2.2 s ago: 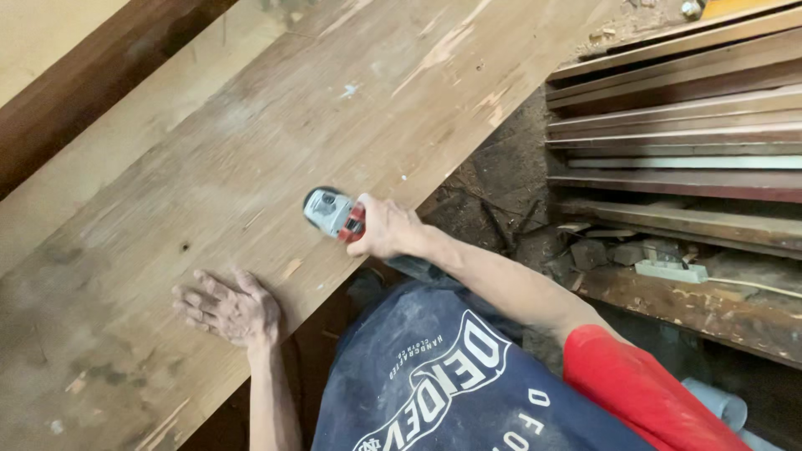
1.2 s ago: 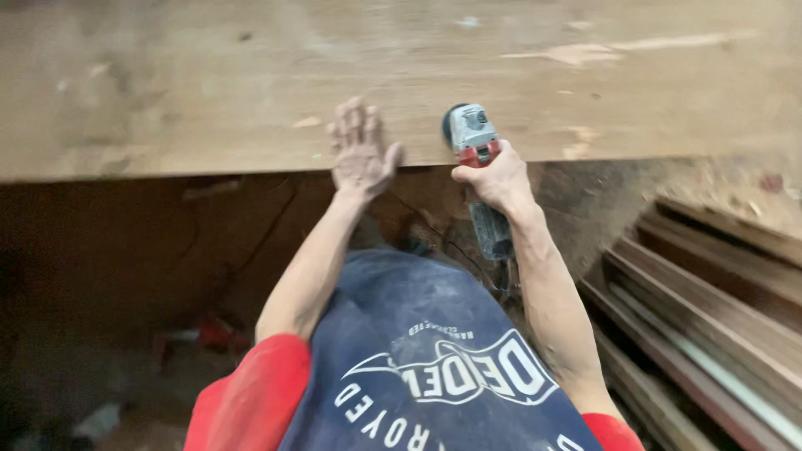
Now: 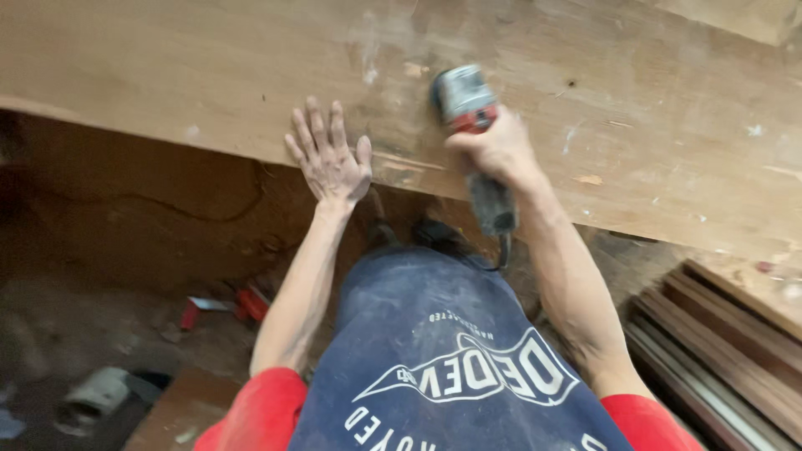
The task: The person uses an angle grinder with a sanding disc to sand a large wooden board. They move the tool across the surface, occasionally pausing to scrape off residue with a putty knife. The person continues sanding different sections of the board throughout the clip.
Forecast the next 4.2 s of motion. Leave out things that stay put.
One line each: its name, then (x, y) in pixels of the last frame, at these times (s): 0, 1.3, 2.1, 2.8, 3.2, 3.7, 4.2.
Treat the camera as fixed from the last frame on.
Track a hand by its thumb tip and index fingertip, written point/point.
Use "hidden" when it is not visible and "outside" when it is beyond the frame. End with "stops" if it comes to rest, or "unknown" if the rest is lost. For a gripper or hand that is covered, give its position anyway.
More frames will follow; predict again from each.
red and gray angle grinder: (477, 144) (474, 113) (454, 171) (437, 177) (506, 133) (406, 123) (530, 194)
long thin plywood board: (464, 100) (464, 100) (464, 100) (464, 100) (464, 100) (464, 100) (378, 87)
left hand: (363, 141)/(330, 104) (366, 137)/(336, 101) (351, 129)/(329, 94) (324, 111)/(298, 78) (341, 114)/(299, 75) (328, 115)/(302, 91) (412, 211)/(404, 164)
right hand: (449, 144)/(467, 125) (443, 121)/(451, 103) (430, 176)/(441, 150) (404, 190)/(415, 156) (481, 124)/(484, 113) (375, 124)/(382, 106) (565, 176)/(531, 171)

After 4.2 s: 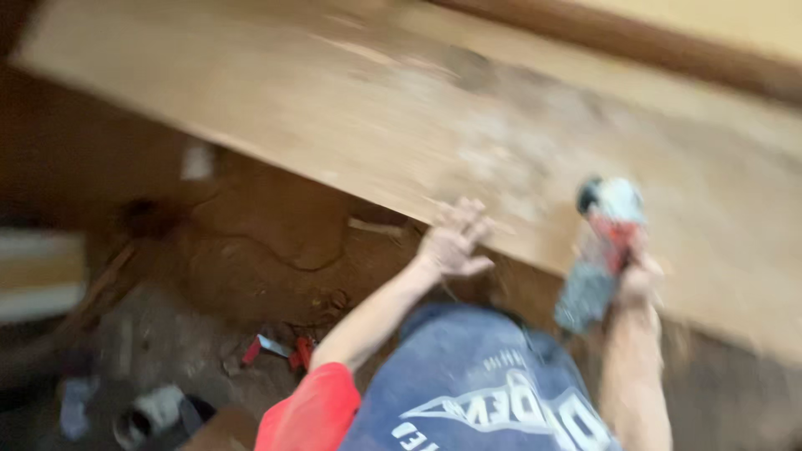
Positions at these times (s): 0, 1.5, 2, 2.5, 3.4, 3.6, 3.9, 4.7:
red and gray angle grinder: (601, 254) outside outside (715, 288) (778, 301) (742, 277) (705, 248) (536, 148)
long thin plywood board: (476, 157) (659, 225) (674, 147) (604, 147) (564, 191) (550, 186) stops
left hand: (487, 261)/(487, 218) (679, 193)/(706, 192) (788, 28)/outside (729, 4)/outside (673, 123)/(681, 80) (606, 199)/(611, 148) (575, 242)/(562, 200) (460, 159)/(440, 129)
right hand: (636, 239)/(603, 236) outside outside (787, 297)/(742, 270) outside/(800, 264) (797, 267)/(758, 244) (748, 251)/(700, 226) (526, 170)/(558, 121)

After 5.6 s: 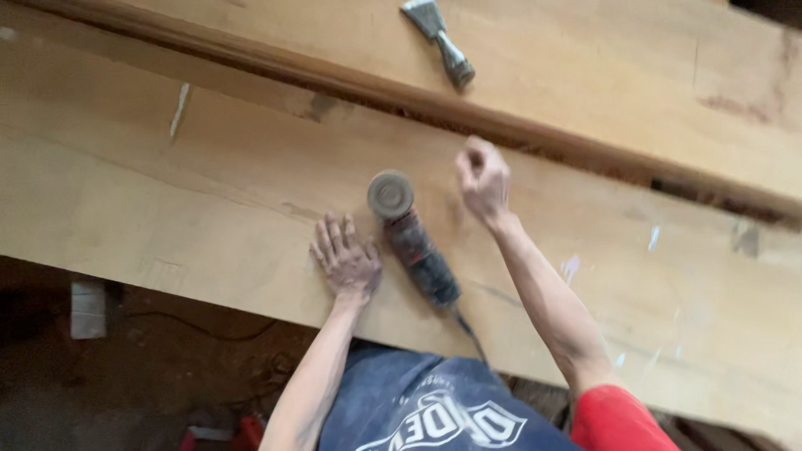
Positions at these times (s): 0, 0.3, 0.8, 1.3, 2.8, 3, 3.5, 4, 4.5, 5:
metal putty knife: (440, 43) (434, 37) (344, 176) (209, 176) (210, 167) (196, 127) (191, 111) (192, 105) outside (310, 31)
left hand: (370, 243)/(345, 218) (370, 242)/(346, 219) (351, 238)/(322, 217) (197, 211)/(152, 201) (198, 210)/(153, 200) (201, 214)/(158, 206) (197, 210)/(152, 199) (200, 213)/(159, 204) (199, 212)/(157, 203) (192, 210)/(149, 200)
right hand: (462, 156)/(468, 142) (437, 71)/(453, 54) (363, 207)/(365, 194) (232, 195)/(236, 177) (227, 185)/(228, 170) (209, 144)/(210, 134) (199, 128)/(202, 119) (199, 131)/(206, 119) (287, 21)/(331, 6) (383, 245)/(412, 219)

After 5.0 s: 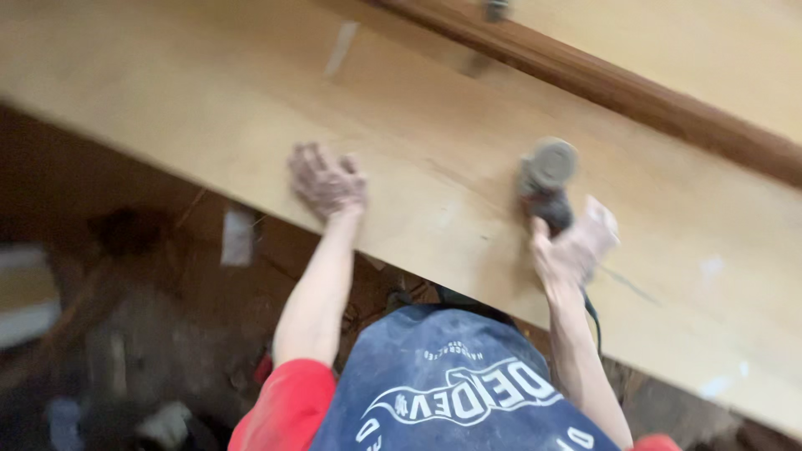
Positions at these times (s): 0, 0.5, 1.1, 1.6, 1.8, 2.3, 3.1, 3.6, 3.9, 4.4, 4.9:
red and gray angle grinder: (549, 207) (545, 226) (521, 202) (375, 161) (345, 137) (342, 90) (348, 83) (335, 85) (336, 124) (338, 93) (349, 77)
left hand: (346, 158)/(309, 143) (454, 241)/(435, 218) (516, 280)/(497, 242) (388, 236)/(355, 194) (370, 218)/(341, 180) (297, 147)/(264, 117) (298, 146)/(265, 117) (297, 148)/(263, 117) (298, 148)/(264, 119) (299, 147)/(266, 119) (295, 144)/(260, 115)
right hand: (540, 218)/(587, 196) (535, 236)/(538, 212) (521, 197)/(523, 184) (367, 145)/(378, 151) (316, 130)/(335, 123) (319, 78)/(328, 75) (319, 68)/(328, 65) (313, 77)/(324, 73) (316, 115)/(333, 108) (316, 84)/(331, 76) (317, 69)/(330, 63)

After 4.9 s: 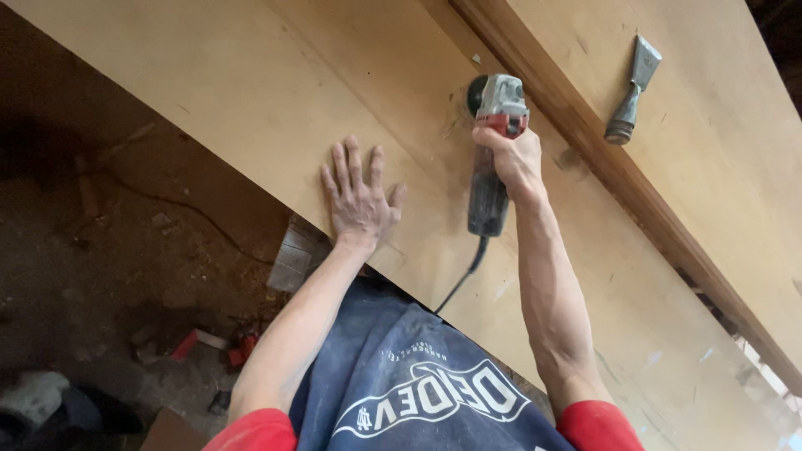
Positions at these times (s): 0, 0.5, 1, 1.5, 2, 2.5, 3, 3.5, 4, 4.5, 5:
red and gray angle grinder: (495, 153) (483, 146) (509, 154) (496, 147) (498, 153) (473, 174) (490, 173) (477, 163) (497, 147) (488, 148) (502, 170)
right hand: (471, 134)/(477, 127) (477, 130)/(483, 127) (491, 131)/(496, 126) (476, 127)/(482, 119) (480, 123)/(485, 121) (461, 157)/(469, 148) (460, 157)/(467, 149) (465, 145)/(473, 138) (485, 121)/(489, 119) (482, 113)/(487, 115) (493, 132)/(498, 135)

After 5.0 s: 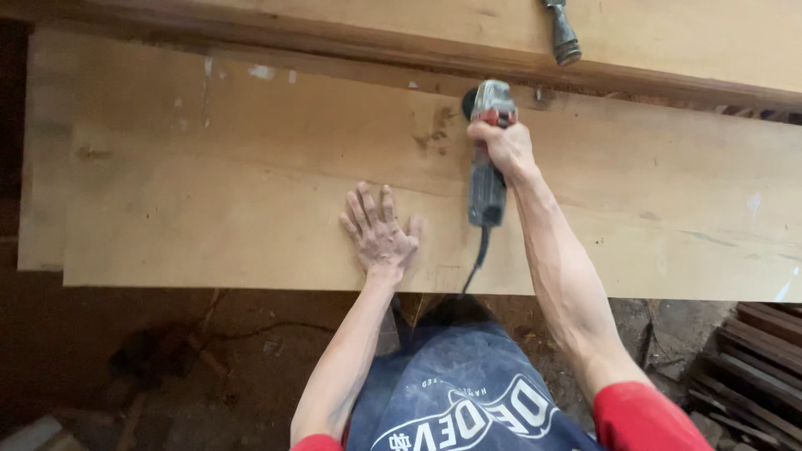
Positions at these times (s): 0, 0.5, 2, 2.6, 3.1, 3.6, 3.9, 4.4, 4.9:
red and gray angle grinder: (490, 150) (465, 177) (430, 175) (460, 164) (385, 138) (270, 121) (275, 125) (233, 122) (323, 137)
left hand: (415, 221)/(381, 187) (398, 223)/(376, 185) (341, 120)/(328, 77) (320, 164)/(295, 121) (319, 172)/(288, 130) (182, 142)/(135, 118) (178, 137)/(130, 113) (173, 141)/(134, 115) (173, 138)/(137, 115)
right hand: (463, 129)/(468, 127) (444, 162)/(454, 157) (419, 151)/(432, 149) (443, 141)/(452, 142) (361, 123)/(373, 115) (240, 108)/(258, 99) (242, 104)/(263, 97) (203, 107)/(229, 96) (305, 115)/(315, 109)

